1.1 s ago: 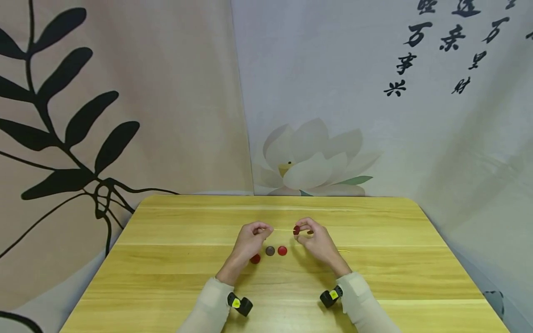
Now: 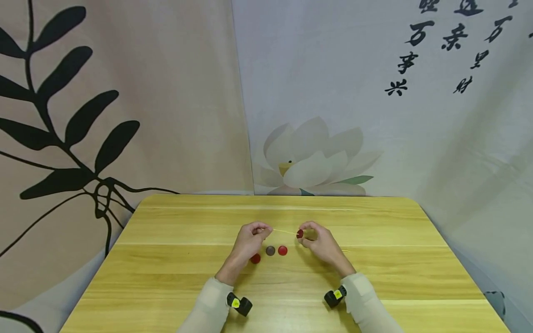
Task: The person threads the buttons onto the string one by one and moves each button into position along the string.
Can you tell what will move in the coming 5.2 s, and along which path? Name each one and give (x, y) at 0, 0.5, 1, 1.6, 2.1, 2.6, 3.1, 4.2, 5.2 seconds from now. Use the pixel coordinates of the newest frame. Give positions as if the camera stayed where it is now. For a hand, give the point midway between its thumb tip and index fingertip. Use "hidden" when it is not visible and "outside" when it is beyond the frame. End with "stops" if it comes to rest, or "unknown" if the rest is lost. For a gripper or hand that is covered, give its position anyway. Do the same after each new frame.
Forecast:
yellow string: (297, 234) (296, 238) (295, 239) (295, 240) (295, 240) (294, 243) (289, 243) (282, 232) (281, 232)
right hand: (294, 235) (296, 240) (297, 242) (298, 243) (299, 242) (300, 233) (285, 230) (272, 234) (276, 233)

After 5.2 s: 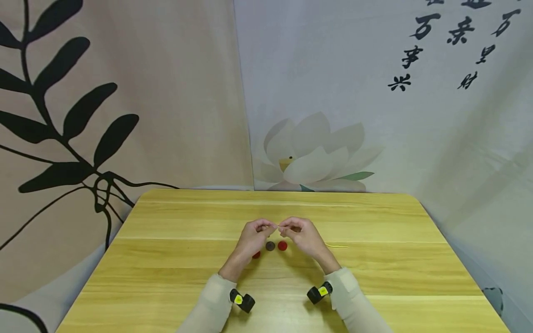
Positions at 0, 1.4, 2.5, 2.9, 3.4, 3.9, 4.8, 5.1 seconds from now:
bright red button: (282, 245) (282, 245) (283, 245) (282, 244) (281, 241) (281, 239) (276, 230) (274, 229)
yellow string: (281, 228) (304, 238) (307, 243) (307, 243) (307, 243) (308, 242) (306, 235) (304, 234)
left hand: (270, 227) (277, 237) (277, 243) (276, 243) (274, 242) (274, 238) (268, 230) (267, 229)
right hand: (276, 229) (292, 224) (298, 227) (298, 227) (298, 227) (300, 226) (296, 221) (294, 220)

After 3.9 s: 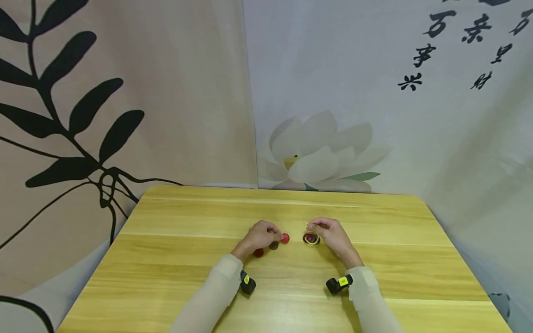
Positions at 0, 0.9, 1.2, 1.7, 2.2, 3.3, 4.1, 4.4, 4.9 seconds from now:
bright red button: (285, 239) (280, 230) (278, 228) (273, 223) (274, 220) (278, 220) (281, 222) stops
yellow string: (311, 242) (310, 235) (309, 234) (305, 233) (299, 230) (292, 229) (288, 230) stops
left hand: (278, 238) (272, 229) (270, 228) (265, 224) (266, 221) (270, 221) (274, 224) stops
right hand: (304, 226) (300, 221) (298, 220) (293, 221) (288, 223) (284, 226) stops

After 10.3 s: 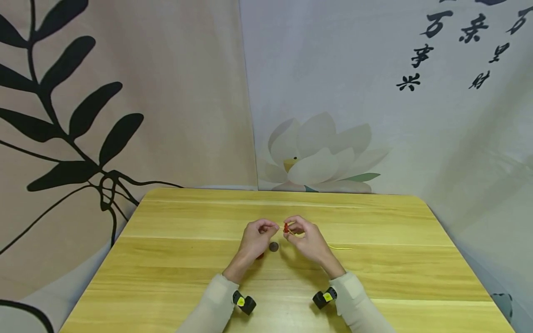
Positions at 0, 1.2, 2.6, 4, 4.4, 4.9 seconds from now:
bright red button: (286, 228) (290, 228) (297, 228) (303, 234) stops
yellow string: (291, 232) (297, 232) (303, 231) (297, 232) (297, 235) (296, 236)
right hand: (279, 229) (282, 229) (290, 228) (297, 234) stops

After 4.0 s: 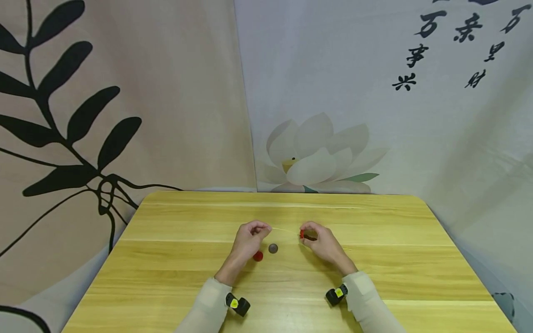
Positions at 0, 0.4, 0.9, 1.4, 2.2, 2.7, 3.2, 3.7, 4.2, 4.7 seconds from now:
yellow string: (296, 233) (296, 236) (295, 238) (294, 239) (293, 239) (288, 236) (286, 236) (283, 234) (286, 233) (297, 235)
left hand: (266, 229) (266, 229) (266, 230) (267, 231) (267, 231) (270, 232) (268, 232) (266, 232) (264, 234) (267, 240)
right hand: (295, 235) (297, 238) (297, 239) (297, 239) (294, 236) (278, 231) (274, 235) (278, 235) (280, 232) (286, 227)

